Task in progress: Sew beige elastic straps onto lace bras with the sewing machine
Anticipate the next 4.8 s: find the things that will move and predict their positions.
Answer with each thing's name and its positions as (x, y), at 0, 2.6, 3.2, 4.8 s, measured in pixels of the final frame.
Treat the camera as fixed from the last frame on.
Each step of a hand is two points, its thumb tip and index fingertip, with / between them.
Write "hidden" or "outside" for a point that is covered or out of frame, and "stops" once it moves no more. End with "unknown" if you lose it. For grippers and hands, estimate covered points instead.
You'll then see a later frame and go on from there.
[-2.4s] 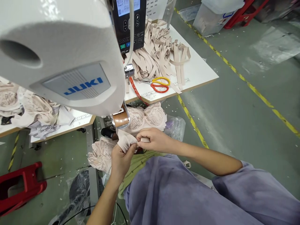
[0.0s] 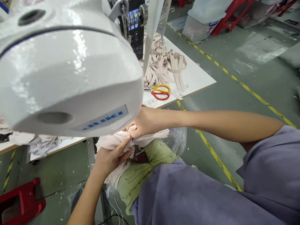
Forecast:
beige lace bra: (127, 137) (137, 134) (136, 134) (146, 145)
left hand: (127, 150)/(129, 139) (133, 142)/(124, 127) (137, 142)/(127, 126) (144, 150)/(146, 158)
right hand: (132, 134)/(137, 134) (123, 114)/(118, 109) (128, 111)/(125, 100) (151, 148)/(145, 144)

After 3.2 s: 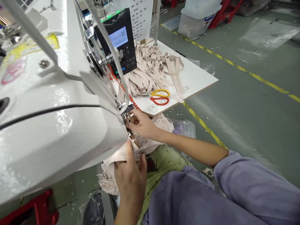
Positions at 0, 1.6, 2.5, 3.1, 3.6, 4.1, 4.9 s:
red and yellow scissors: (157, 96) (157, 96) (159, 129) (162, 160) (170, 160) (155, 165) (158, 100)
beige lace bra: (136, 148) (148, 158) (146, 155) (135, 160) (133, 166) (131, 164) (133, 164)
left hand: (138, 155)/(127, 140) (146, 164)/(150, 172) (136, 164)/(139, 170) (133, 165)/(136, 172) (130, 169)/(133, 179) (129, 168)/(133, 175) (131, 171)/(136, 176)
right hand: (126, 124)/(122, 114) (153, 162)/(147, 157) unknown

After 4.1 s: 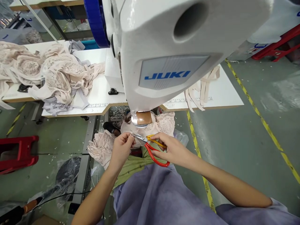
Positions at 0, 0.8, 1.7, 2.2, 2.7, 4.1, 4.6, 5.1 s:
red and yellow scissors: (152, 146) (184, 91) stops
beige lace bra: (137, 133) (143, 131) (147, 134) (145, 122) (148, 121) (149, 120) (152, 121) (182, 140)
left hand: (135, 135)/(135, 142) (140, 136)/(141, 142) (165, 162)/(147, 125) (146, 136)/(143, 115) (145, 132)/(142, 113) (149, 131)/(149, 112) (150, 132)/(136, 108) (187, 177)/(178, 145)
right hand: (154, 150)/(151, 140) (161, 128)/(157, 121) (158, 118)/(158, 122) (150, 99)/(149, 100) (148, 98)/(148, 98) (160, 107)/(157, 108) (157, 115)/(160, 111) (190, 141)/(182, 146)

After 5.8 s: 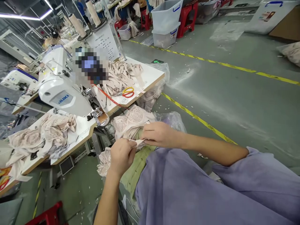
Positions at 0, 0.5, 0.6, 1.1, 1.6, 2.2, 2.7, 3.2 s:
beige lace bra: (131, 129) (146, 136) (147, 132) (131, 123) (122, 117) stops
left hand: (134, 145)/(135, 147) (140, 153)/(144, 157) (141, 151)/(145, 155) (135, 146)/(138, 148) (131, 143)/(133, 146) (128, 142)/(129, 144) stops
right hand: (143, 140)/(143, 141) (152, 148)/(151, 148) (152, 148)/(151, 147) (143, 145)/(141, 143) (136, 139)/(136, 140) (133, 140)/(134, 138) (133, 137)/(132, 138) (133, 140)/(134, 140)

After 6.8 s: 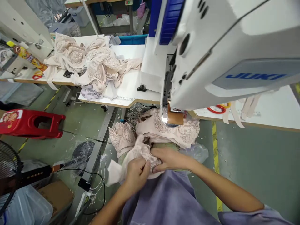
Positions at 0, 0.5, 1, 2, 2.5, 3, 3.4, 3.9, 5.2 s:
beige lace bra: (140, 156) (225, 158) (225, 159) (194, 132) (192, 133) (199, 133) (198, 133) (198, 133) (194, 133)
beige elastic strap: hidden hidden outside hidden hidden hidden hidden hidden (183, 106)
left hand: (142, 159)/(139, 169) (202, 134)/(198, 136) (204, 140)/(203, 133) (176, 119)/(176, 113) (176, 120)/(174, 115) (185, 118)/(187, 116) (185, 115)/(186, 114) (184, 116)/(185, 113) (175, 120)/(177, 116)
right hand: (153, 170)/(154, 159) (258, 127)/(251, 128) outside/(290, 90) (197, 102)/(195, 106) (186, 97)/(184, 95) unknown

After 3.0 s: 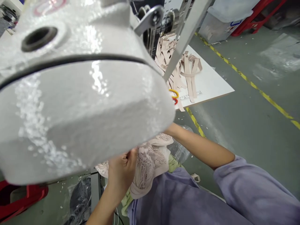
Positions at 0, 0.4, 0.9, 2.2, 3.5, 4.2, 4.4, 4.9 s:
beige lace bra: (149, 162) (149, 161) (149, 162) (149, 156) (148, 155) (144, 154) (144, 154) (147, 153)
left hand: (136, 146)/(140, 139) (135, 142)/(138, 137) (134, 143)/(137, 136) (132, 148)/(133, 140) (126, 145)/(127, 135) (123, 144)/(125, 137) (124, 143)/(124, 137) (128, 141)/(130, 135)

